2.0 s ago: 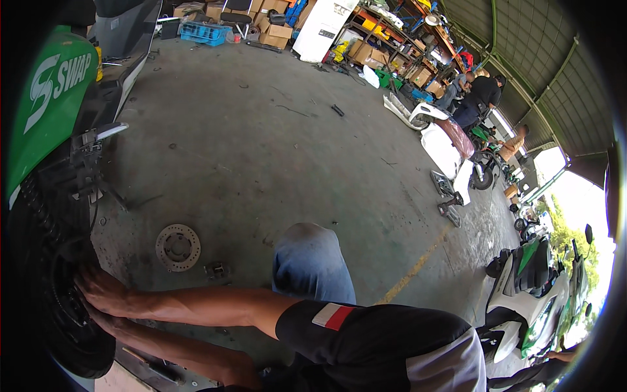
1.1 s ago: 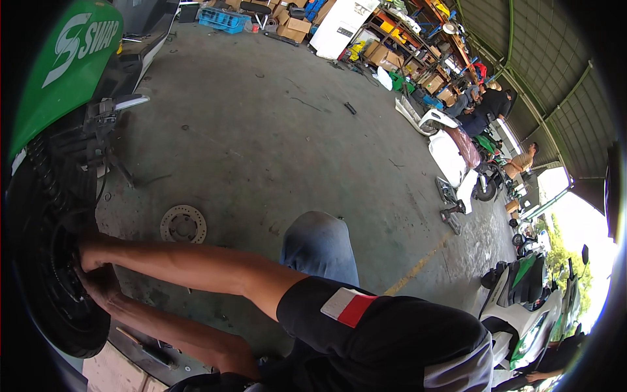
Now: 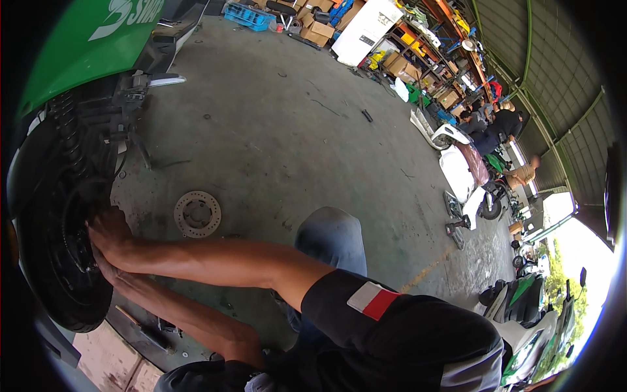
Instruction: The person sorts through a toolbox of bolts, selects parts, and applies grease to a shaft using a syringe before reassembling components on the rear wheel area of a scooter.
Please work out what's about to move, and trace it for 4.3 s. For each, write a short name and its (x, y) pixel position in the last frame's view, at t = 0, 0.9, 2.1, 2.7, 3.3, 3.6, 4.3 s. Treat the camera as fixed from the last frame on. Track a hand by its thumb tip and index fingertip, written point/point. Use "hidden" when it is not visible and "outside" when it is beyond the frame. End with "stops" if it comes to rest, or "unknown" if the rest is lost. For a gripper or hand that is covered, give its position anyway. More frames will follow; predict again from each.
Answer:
left hand: (89, 227)/(97, 214) (94, 227)/(97, 215) (94, 250)/(98, 234) (85, 224)/(90, 218) (71, 232)/(82, 237) (77, 253)/(87, 259) (152, 333)/(147, 345)
right hand: (99, 233)/(100, 232) (103, 221)/(108, 215) (114, 229)/(113, 220) (198, 236)/(196, 226) (213, 234)/(209, 232) (206, 248)/(199, 243) (181, 241)/(178, 243)

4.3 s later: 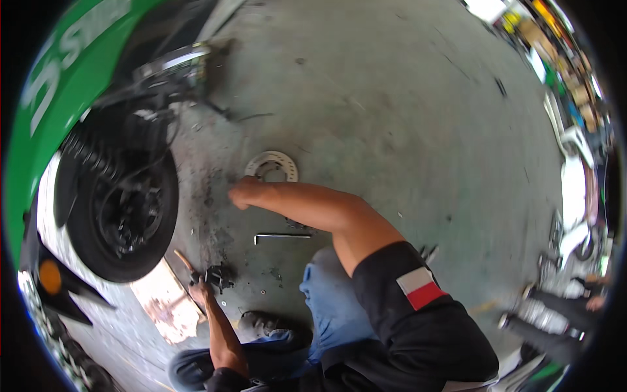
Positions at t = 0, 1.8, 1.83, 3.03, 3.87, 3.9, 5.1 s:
black syringe with tube nozzle: (194, 277) (209, 290) (209, 287) (323, 239) (300, 257) (297, 259) (383, 242)
yellow plastic bottle: hidden outside outside (320, 246) (304, 256) (300, 258) (304, 253)
yellow and black bottle cap: hidden outside outside (325, 234) (349, 235) (346, 237) (327, 248)
left hand: (200, 278)/(193, 286) (214, 290)/(211, 291) (213, 286)/(209, 286) (333, 254)/(315, 234) (314, 268)/(288, 251) (313, 269)/(287, 252) (319, 257)/(308, 241)
right hand: (242, 204)/(240, 204) outside outside (322, 236)/(326, 226) (344, 242)/(344, 228) (345, 242)/(344, 229) (372, 269)/(368, 243)

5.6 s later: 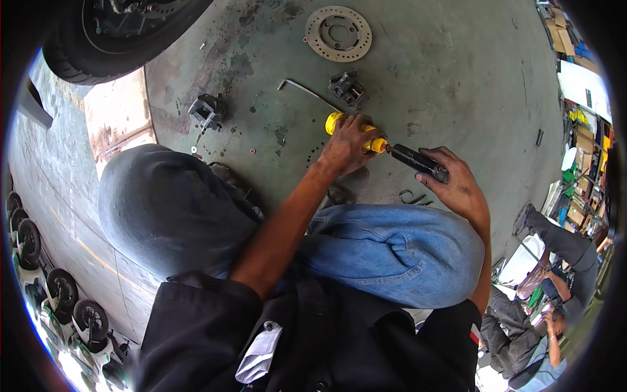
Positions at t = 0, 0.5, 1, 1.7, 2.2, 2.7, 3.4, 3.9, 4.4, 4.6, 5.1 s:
black syringe with tube nozzle: (417, 162) (404, 164) (405, 166) (407, 158) (401, 156) (405, 170) (406, 159) (407, 159) (406, 156) (402, 154) (433, 160)
yellow plastic bottle: (353, 132) (351, 133) (350, 134) (345, 134) (345, 133) (346, 142) (342, 141) (344, 141) (344, 141) (341, 142) (365, 134)
left hand: (373, 153)/(380, 134) (380, 161)/(391, 145) (389, 173)/(396, 155) (389, 164)/(392, 141) (384, 164)/(389, 138) (380, 168)/(389, 149) (388, 170)/(390, 147) (390, 170)/(391, 147) (391, 166)/(392, 144) (389, 165)/(389, 143) (380, 150)/(384, 133)
right hand: (419, 179)/(421, 154) (416, 167)/(414, 160) (413, 173)/(415, 161) (418, 173)/(433, 157) (423, 184)/(419, 181) (425, 202)/(423, 198) (425, 178)/(433, 169) (433, 167)/(438, 156) (436, 160)/(445, 148) (434, 158)/(441, 144) (464, 173)/(477, 151)

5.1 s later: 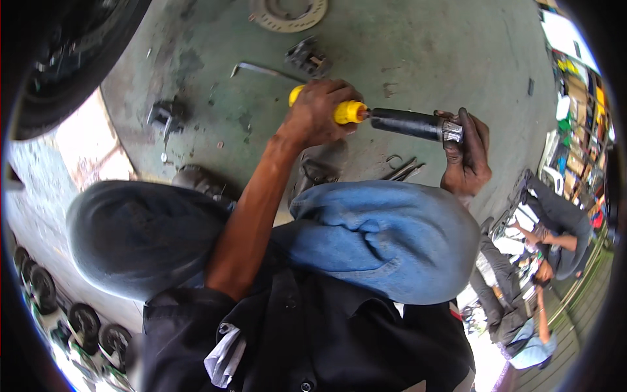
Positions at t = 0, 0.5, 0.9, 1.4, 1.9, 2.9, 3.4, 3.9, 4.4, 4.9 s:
yellow plastic bottle: (331, 106) hidden hidden hidden hidden hidden hidden hidden hidden outside

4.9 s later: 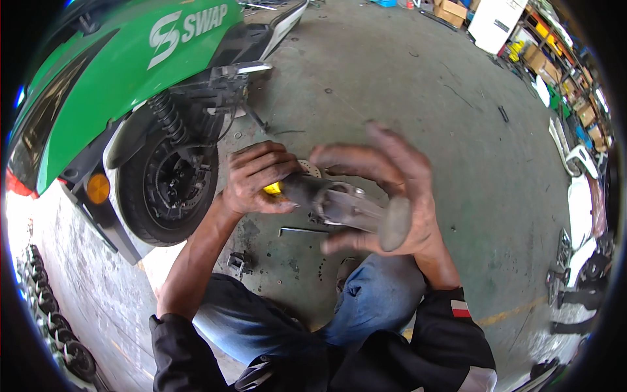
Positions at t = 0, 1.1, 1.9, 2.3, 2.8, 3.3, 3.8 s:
black syringe with tube nozzle: (318, 196) (390, 122) (359, 167) (316, 213) (294, 222) (298, 223) (303, 217)
yellow plastic bottle: (271, 183) (285, 175) (265, 204) (274, 253) (280, 265) stops
stained cardboard sheet: (159, 265) (159, 265) (159, 265) (159, 265) (159, 265) (175, 271) (187, 267)
left hand: (302, 196)/(297, 165) (314, 192)/(301, 150) (286, 211)/(270, 175) (286, 250)/(264, 232) (211, 259)/(204, 257) (207, 259)/(189, 257) (222, 250)/(209, 238)
right hand: (334, 247)/(374, 151) (448, 104)/(437, 85) (390, 156)/(380, 157) (343, 198)/(335, 200) (319, 210)/(311, 209) (324, 210)/(316, 211) (327, 205)/(319, 206)

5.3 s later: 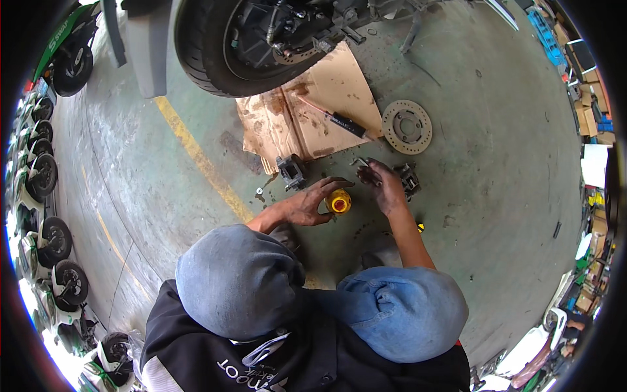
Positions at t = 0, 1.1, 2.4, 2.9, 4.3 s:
yellow plastic bottle: (338, 202) (342, 202) (434, 208) (464, 216) hidden
yellow and black bottle cap: (419, 227) (348, 200) (447, 210) (470, 218) hidden
left hand: (334, 215)/(351, 186) (347, 217)/(355, 193) (357, 190)/(371, 157) (330, 139)/(338, 128) unknown
right hand: (377, 164)/(371, 164) (366, 210)/(350, 204) (431, 209)/(439, 209) (464, 215)/(476, 216) unknown

